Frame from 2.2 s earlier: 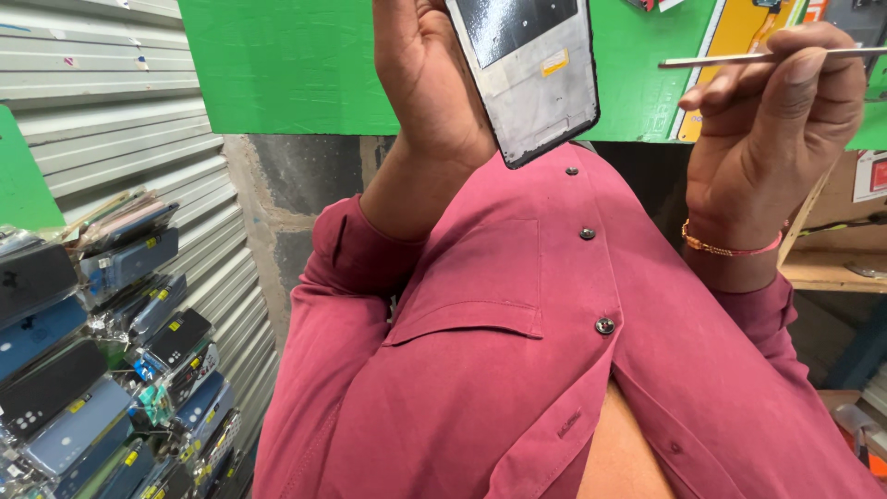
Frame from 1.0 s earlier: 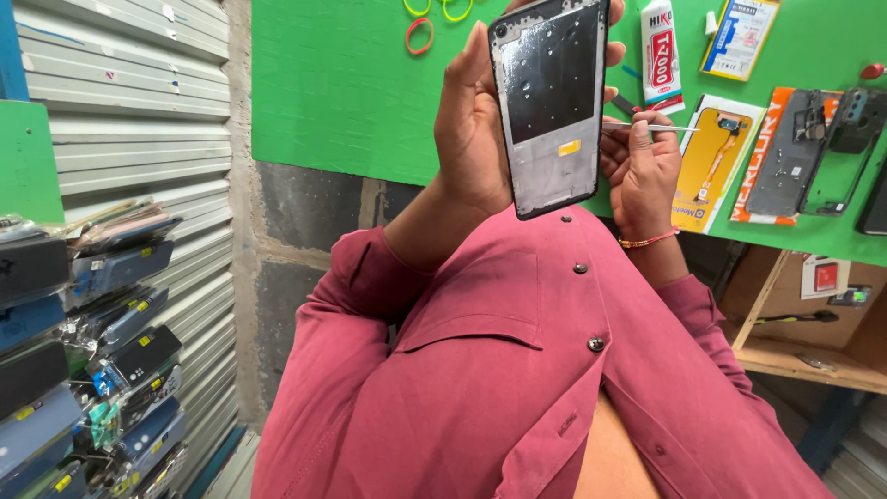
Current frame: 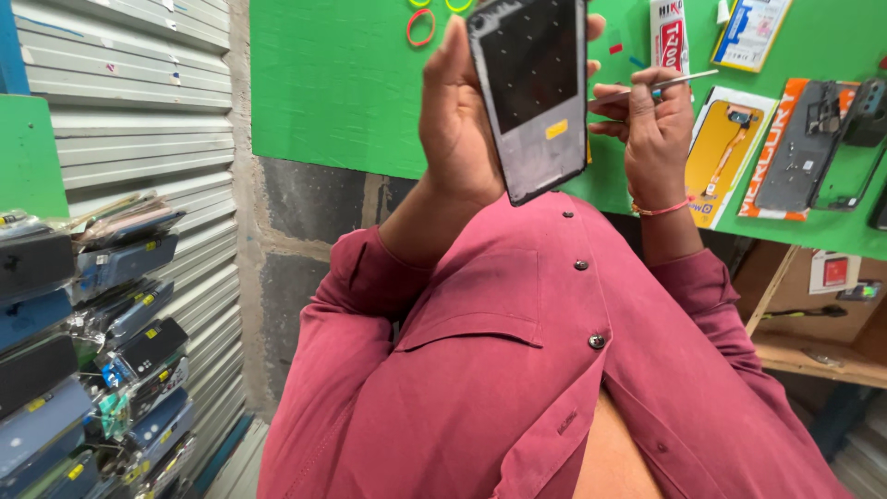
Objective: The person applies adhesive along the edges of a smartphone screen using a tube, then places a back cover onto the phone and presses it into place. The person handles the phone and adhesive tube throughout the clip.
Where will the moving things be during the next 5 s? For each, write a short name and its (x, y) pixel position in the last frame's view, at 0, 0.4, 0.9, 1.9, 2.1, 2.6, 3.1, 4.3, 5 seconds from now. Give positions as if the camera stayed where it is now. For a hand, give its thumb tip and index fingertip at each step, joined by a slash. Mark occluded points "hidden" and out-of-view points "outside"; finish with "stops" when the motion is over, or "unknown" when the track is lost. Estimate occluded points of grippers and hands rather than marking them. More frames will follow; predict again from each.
black and grey phone frame: (534, 94) (463, 82) (382, 92) (493, 72) (507, 58) (526, 46) (530, 44) (541, 34) (628, 105)
replacement phone screen with yellow backing: (721, 159) (721, 159) (721, 159) (721, 159) (721, 159) (721, 159) (721, 159) (745, 131) (851, 202)
metal tweezers: (654, 87) (653, 67) (636, 29) outside stops
yellow padded envelope: (588, 150) (588, 150) (588, 150) (558, 98) stops
left hand: (443, 25)/(550, 20) (357, 34)/(456, 21) (270, 75)/(350, 10) outside outside outside outside outside (569, 12)/(662, 3)
right hand: (637, 83)/(635, 78) (652, 49)/(653, 47) outside (580, 92)/(604, 30) (599, 84)/(630, 27) (749, 84)/(777, 60) (849, 123)/(856, 115) (696, 192)/(772, 177) outside

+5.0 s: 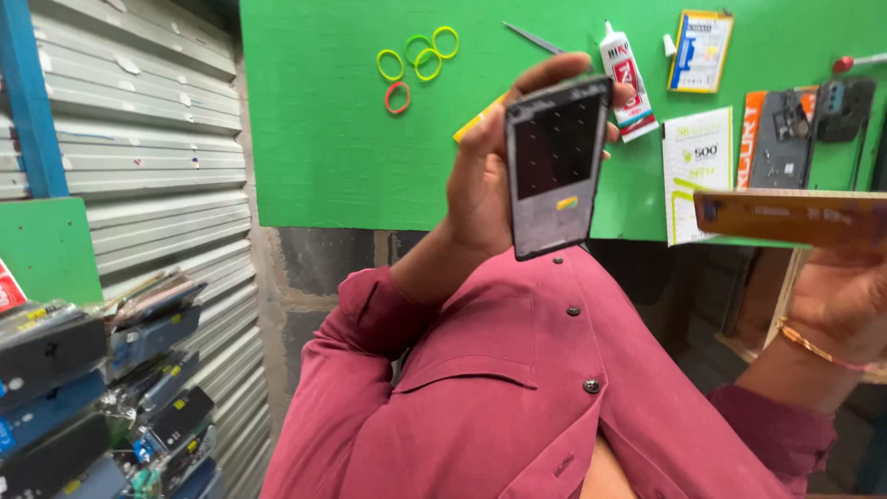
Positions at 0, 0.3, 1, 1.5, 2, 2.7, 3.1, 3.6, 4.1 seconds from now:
black and grey phone frame: (556, 166) (559, 172) (554, 143) (526, 155) (523, 157) (529, 166) (533, 172) (543, 175) (551, 170)
replacement phone screen with yellow backing: (793, 219) (735, 264) (721, 214) (700, 169) (672, 173) (581, 177) (565, 178) (584, 181) (575, 175)
left hand: (487, 105)/(568, 82) (497, 117)/(574, 88) (486, 86)/(556, 84) (490, 137)/(504, 84) (474, 136)/(479, 81) (495, 153)/(488, 100) (512, 167)/(493, 99) (536, 171)/(526, 125) (542, 174)/(534, 111)
right hand: (846, 204)/(838, 180) (836, 221)/(790, 231) (808, 282)/(756, 147) (638, 248)/(749, 126) (643, 246)/(745, 129) (577, 260)/(631, 134) (567, 254)/(616, 130) (584, 231)/(634, 118) (572, 234)/(623, 112)

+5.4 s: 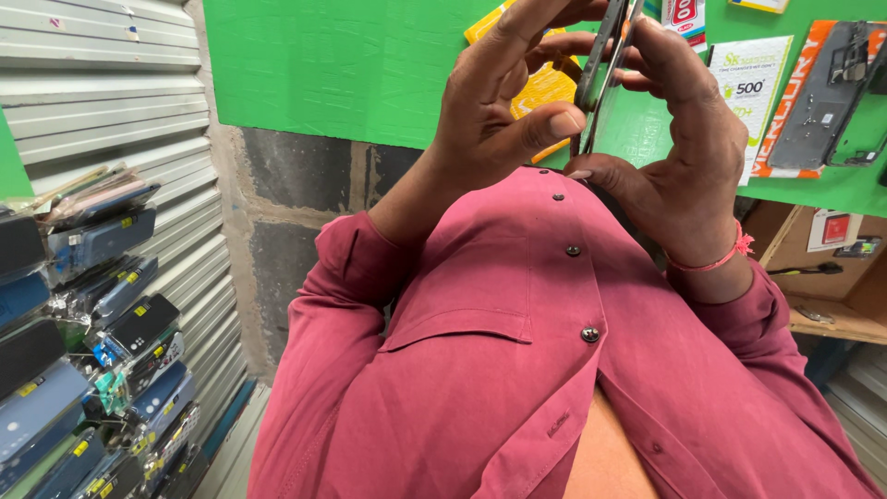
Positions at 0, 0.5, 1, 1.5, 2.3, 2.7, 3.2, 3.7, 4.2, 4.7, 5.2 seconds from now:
black and grey phone frame: (596, 67) (601, 60) (604, 58) (602, 62) (594, 72) (577, 82) (580, 73) (615, 43) (635, 55) (614, 72) (653, 26)
replacement phone screen with yellow backing: (610, 72) (610, 67) (613, 65) (611, 68) (605, 76) (583, 82) (581, 73) (615, 43) (634, 55) (613, 72) (652, 26)
left hand: (569, 127)/outside (573, 129)/outside (577, 131)/outside (576, 130)/outside (571, 110)/outside (472, 19)/(498, 0) (472, 10)/(516, 4) (575, 66)/(571, 13) (595, 79)/(598, 25) (595, 64)/(590, 17) (608, 57)/(582, 23)
right hand: (559, 184)/(652, 35) (554, 183)/(649, 31) (552, 180)/(649, 30) (556, 178)/(644, 33) (554, 168)/(637, 28) (719, 100)/(669, 56) (641, 117)/(608, 103) (653, 107)/(634, 91) (697, 82)/(689, 40) (649, 85)/(651, 68) (668, 61)/(685, 45)

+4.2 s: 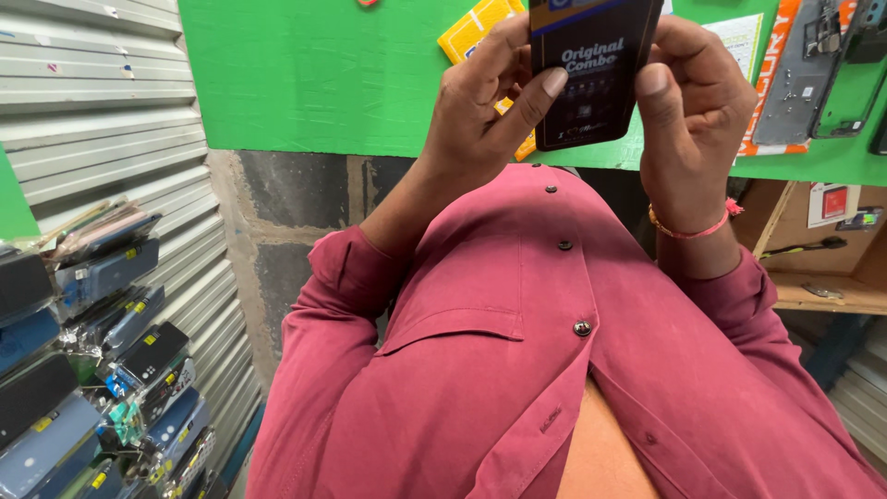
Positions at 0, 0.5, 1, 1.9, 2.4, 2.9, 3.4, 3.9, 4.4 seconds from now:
black and grey phone frame: (590, 53) (572, 71) (605, 23) (560, 76) (603, 49) (517, 70) (519, 64) (532, 64) (532, 64)
replacement phone screen with yellow backing: (590, 53) (572, 70) (605, 24) hidden hidden hidden hidden hidden hidden
left hand: (557, 78)/(554, 27) (551, 64)/(542, 20) (567, 56)/(541, 26) (538, 70)/(550, 45) unknown
right hand: (651, 73)/(642, 33) (609, 79)/(610, 63) (625, 55)/(638, 39) (610, 58)/(601, 48) (645, 15)/(636, 23) (535, 35)/(529, 28) (541, 31)/(550, 34) (561, 23)/(572, 36) (608, 16)/(605, 32)

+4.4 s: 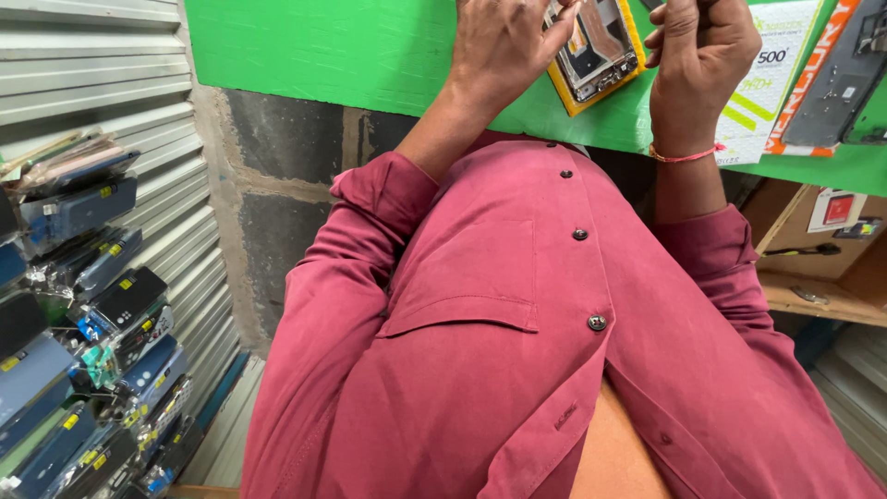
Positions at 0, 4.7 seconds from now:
right hand: outside/(669, 8) (597, 1)/(604, 12)

